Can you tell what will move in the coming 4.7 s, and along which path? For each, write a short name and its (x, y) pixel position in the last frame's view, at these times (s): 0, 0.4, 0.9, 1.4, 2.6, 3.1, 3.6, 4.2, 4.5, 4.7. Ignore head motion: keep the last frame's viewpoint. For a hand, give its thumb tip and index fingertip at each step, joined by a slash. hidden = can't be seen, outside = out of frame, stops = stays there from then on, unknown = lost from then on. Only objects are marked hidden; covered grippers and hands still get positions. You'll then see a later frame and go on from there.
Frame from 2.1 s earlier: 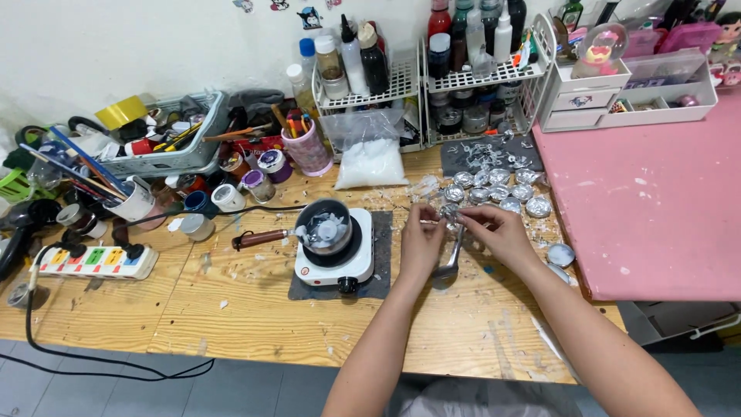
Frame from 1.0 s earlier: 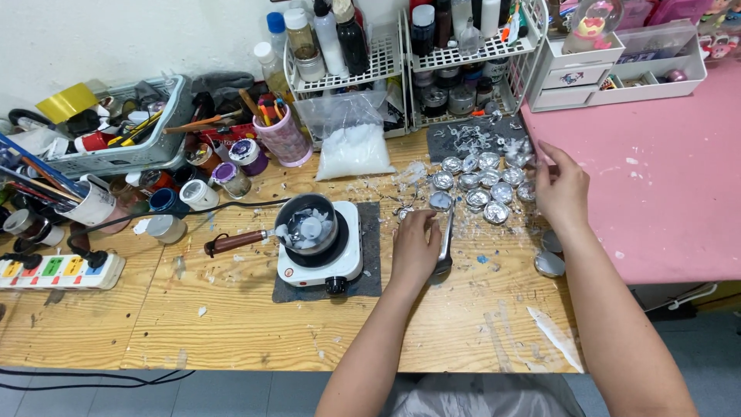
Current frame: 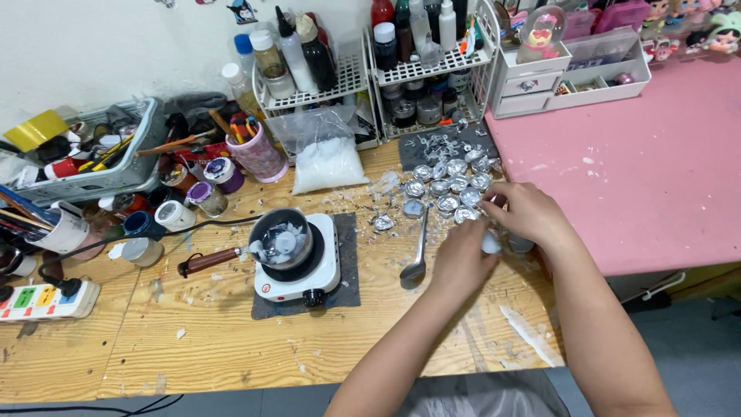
metal spoon: (419, 251) (419, 251) (403, 270) (424, 194) (409, 222) (412, 237) (419, 242) (455, 214) (442, 221) (443, 222)
tealight with wax in foil cup: (490, 242) (427, 216) (393, 205) (376, 202) (403, 212) (403, 212) (402, 212) (403, 214) stops
left hand: (499, 263)/(489, 231) (437, 229)/(426, 195) (406, 215)/(389, 190) (393, 208)/(372, 187) (401, 214)/(400, 199) (389, 209)/(399, 198) (393, 209)/(400, 195) (393, 210)/(405, 201) (388, 204)/(409, 198) (386, 203)/(404, 196)
right hand: (484, 207)/(488, 199) (448, 214)/(439, 208) (429, 264)/(420, 250) (449, 223)/(443, 213) (432, 221)/(424, 210) (426, 230)/(420, 218) (427, 230)/(423, 220) (446, 210)/(444, 214) (437, 219)/(433, 218) (440, 220)/(435, 219)

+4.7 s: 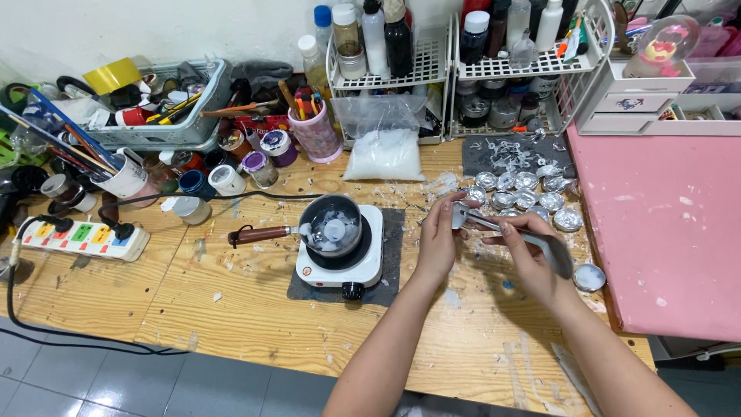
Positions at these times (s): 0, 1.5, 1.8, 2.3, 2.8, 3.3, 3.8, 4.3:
metal spoon: (528, 237) (513, 243) (499, 248) (523, 230) (540, 222) (537, 221) (535, 226) (500, 229)
right hand: (505, 229)/(499, 226) (490, 227)/(484, 215) (481, 232)/(479, 218) (497, 219)/(493, 220) (517, 211)/(506, 214) (516, 209)/(509, 214) (513, 215)/(511, 217) (473, 219)/(468, 214)

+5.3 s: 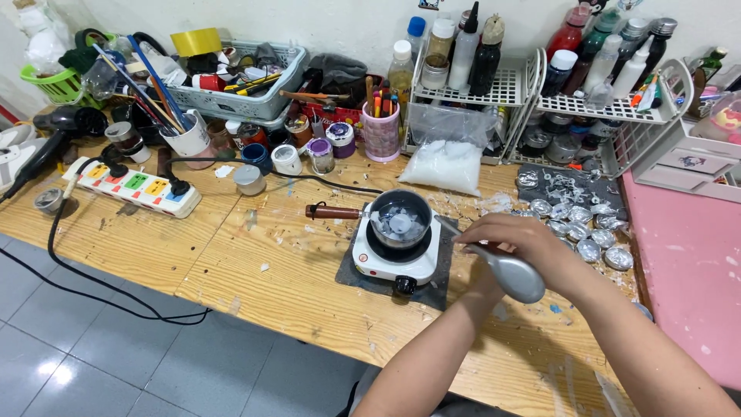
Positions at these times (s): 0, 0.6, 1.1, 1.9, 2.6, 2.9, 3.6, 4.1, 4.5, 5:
metal spoon: (492, 257) (602, 244) (580, 277) (598, 259) (606, 261) (635, 268) (623, 272) (614, 268) (623, 267) (624, 269)
tealight with wax in foil cup: hidden (516, 221) (529, 228) (550, 238) (566, 257) (572, 248) (576, 254) (571, 252) (576, 259) (576, 258)
left hand: (507, 233)/(525, 227) (505, 213)/(514, 206) (518, 219)/(529, 216) (554, 235)/(548, 220) (566, 250)/(563, 243) (565, 256)/(568, 240) (567, 259)/(581, 249) (565, 252)/(570, 238) (569, 258)/(568, 252) (572, 255)/(571, 251)
right hand: (481, 258)/(458, 241) (583, 229)/(576, 229) (561, 256)/(560, 241) (572, 259)/(571, 242) (575, 260)/(576, 247) (590, 261)/(595, 249) (587, 265)/(597, 253) (583, 263)/(586, 248) (586, 264)/(589, 253) (582, 262)/(591, 255)

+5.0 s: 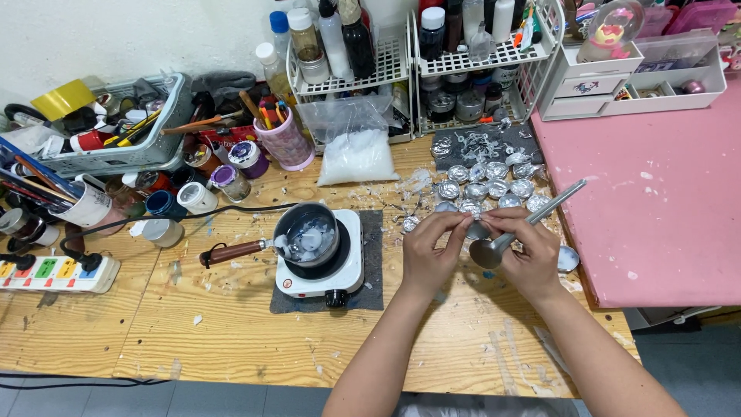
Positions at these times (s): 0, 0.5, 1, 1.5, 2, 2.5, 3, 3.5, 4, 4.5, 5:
metal spoon: (521, 226) (520, 228) (513, 230) (548, 215) (510, 242) (511, 240) (522, 218) (523, 218) (519, 221) (518, 225) (506, 239)
tealight with wax in foil cup: (476, 227) (483, 217) (479, 223) (451, 207) (445, 208) stops
left hand: (470, 226)/(470, 221) (471, 218)/(484, 204) (469, 222)/(479, 208) (433, 205)/(455, 196) (430, 206)/(444, 196) (440, 212)/(445, 193) (438, 213)/(449, 199) (440, 211)/(453, 194) (430, 205)/(445, 192) (423, 203)/(450, 190) (440, 212)/(446, 190)
right hand: (484, 229)/(489, 221) (497, 215)/(498, 211) (491, 220)/(490, 214) (565, 207)/(521, 191) (482, 228)/(474, 218) (485, 228)/(476, 217) (500, 211)/(490, 214) (508, 207)/(490, 209) (502, 209)/(488, 207) (496, 215)/(484, 214) (483, 228)/(479, 219)

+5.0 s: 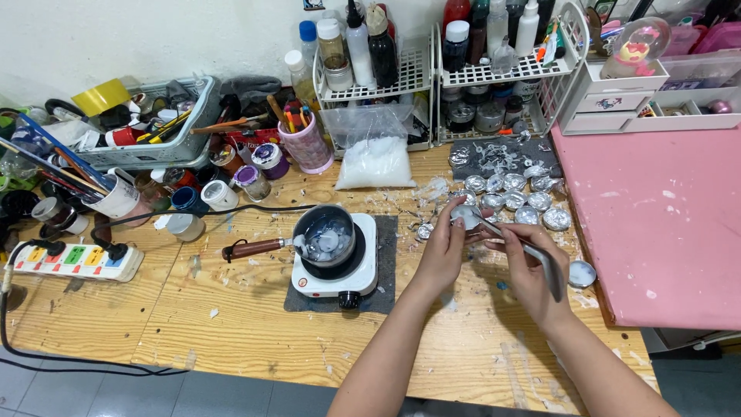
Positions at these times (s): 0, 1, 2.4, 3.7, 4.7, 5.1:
metal spoon: (527, 248) (523, 251) (597, 218) (528, 251) (518, 240) (526, 247)
tealight with wax in foil cup: (464, 217) (459, 216) (511, 238) (460, 219) (459, 225) (466, 216)
left hand: (460, 218)/(467, 197) (454, 218)/(463, 204) (516, 261)/(509, 225) (445, 208)/(469, 204) (449, 214)/(464, 214) (457, 212)/(462, 210)
right hand: (504, 236)/(500, 227) (501, 240)/(497, 225) (579, 195)/(568, 196) (495, 237)/(488, 224) (495, 232)/(491, 236) (500, 234)/(495, 224)

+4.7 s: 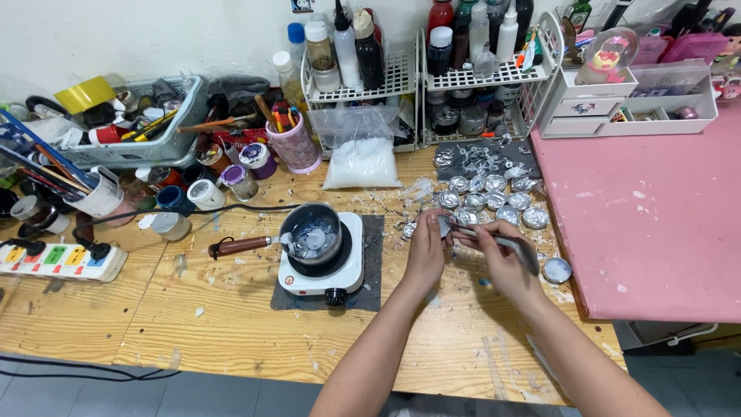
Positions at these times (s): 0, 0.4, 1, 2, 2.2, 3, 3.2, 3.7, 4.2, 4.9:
metal spoon: (500, 240) (507, 246) (491, 262) (508, 258) (536, 244) (543, 214) (541, 226) (541, 219) (509, 227) (496, 220)
tealight with wax in foil cup: (443, 226) (450, 217) (452, 218) (455, 220) (456, 223) (463, 229) (462, 236) (463, 239) (462, 229) (469, 233)
left hand: (434, 215)/(448, 216) (441, 214)/(446, 211) (443, 218)/(440, 210) (444, 220)/(439, 223) (445, 219)/(441, 226) (444, 217)/(451, 228) (457, 226)/(456, 235) (456, 228)/(455, 239) (454, 221)/(453, 232) (462, 225)/(461, 233)
right hand: (478, 232)/(474, 237) (482, 234)/(478, 225) (473, 243)/(470, 230) (481, 236)/(474, 234) (499, 228)/(490, 224) (526, 208)/(508, 214) (509, 223)/(500, 226) (524, 212)/(505, 219) (500, 234)/(507, 235) (474, 237)/(465, 230)

